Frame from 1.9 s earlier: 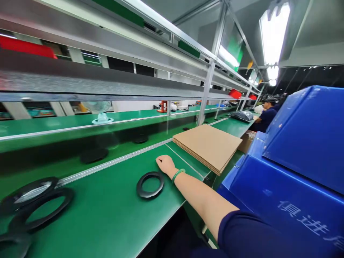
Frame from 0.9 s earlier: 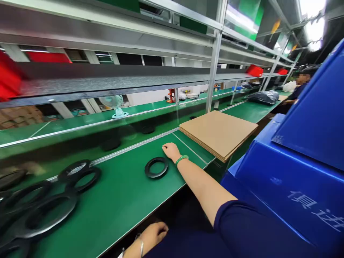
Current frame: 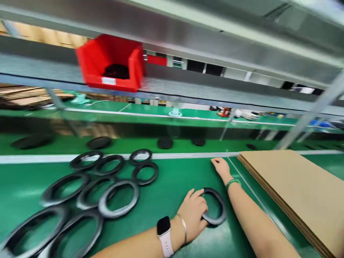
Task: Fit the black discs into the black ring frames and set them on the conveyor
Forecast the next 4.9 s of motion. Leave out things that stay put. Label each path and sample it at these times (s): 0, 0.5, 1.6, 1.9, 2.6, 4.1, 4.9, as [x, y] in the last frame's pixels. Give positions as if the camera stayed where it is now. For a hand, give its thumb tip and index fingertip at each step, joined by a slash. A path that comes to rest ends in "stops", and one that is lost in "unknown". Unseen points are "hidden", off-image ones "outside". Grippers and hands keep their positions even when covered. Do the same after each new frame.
black ring frame: [141, 156] [141, 159] [192, 180] stops
black ring frame: [146, 173] [147, 171] [189, 223] stops
black ring frame: [110, 165] [110, 165] [109, 167] [119, 170] [161, 169] stops
black ring frame: [87, 160] [87, 160] [81, 166] [98, 164] [128, 179] stops
black ring frame: [66, 188] [66, 188] [55, 198] [70, 194] [135, 201] [138, 203] [138, 203]
black ring frame: [97, 192] [97, 192] [95, 195] [101, 200] [168, 192] stops
left hand: [210, 228]/[209, 217] [161, 165]/[152, 156] [114, 167]/[107, 155] [115, 173]/[115, 162] [161, 203]/[165, 183] [195, 227]/[201, 208] [192, 226]/[200, 209]
right hand: [212, 161]/[211, 162] [206, 162]/[204, 163] [208, 165]/[205, 165] [207, 163]/[204, 164] [206, 162]/[204, 163] [206, 164]/[205, 164] [206, 165]/[205, 164]

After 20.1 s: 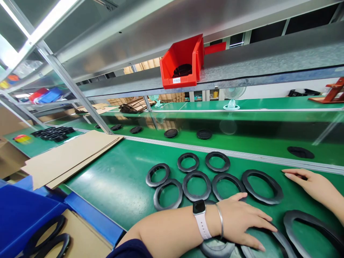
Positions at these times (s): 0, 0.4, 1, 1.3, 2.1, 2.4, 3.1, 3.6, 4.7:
black ring frame: [228, 188] [228, 188] [228, 188] [228, 188] [228, 188] [228, 188] [228, 188] [228, 188] [249, 184]
left hand: [263, 243]/[278, 231] [264, 244]/[279, 231] [262, 243]/[278, 231] [263, 245]/[279, 231] [268, 249]/[279, 231] [268, 254]/[282, 230] [263, 247]/[280, 228] [263, 245]/[279, 228] [241, 184]/[240, 181]
right hand: [285, 173]/[284, 172] [286, 174]/[283, 173] [286, 174]/[283, 173] [286, 174]/[284, 173] [286, 174]/[284, 173] [287, 173]/[282, 171] [287, 173]/[282, 171] [287, 173]/[282, 170] [285, 158]/[281, 154]

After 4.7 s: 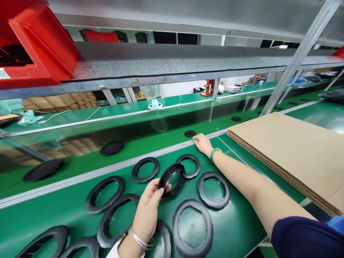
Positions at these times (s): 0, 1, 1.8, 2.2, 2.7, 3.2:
black ring frame: [172, 181] [175, 187] [171, 184] stops
black disc: [190, 133] [191, 136] [176, 180] stops
left hand: [164, 187]/[165, 182] [178, 200]/[174, 195] [178, 198]/[168, 182] stops
right hand: [195, 141]/[192, 138] [192, 135]/[190, 136] [174, 183]/[176, 183] [173, 187]/[177, 186] [174, 187]/[177, 188] [175, 186]/[174, 184]

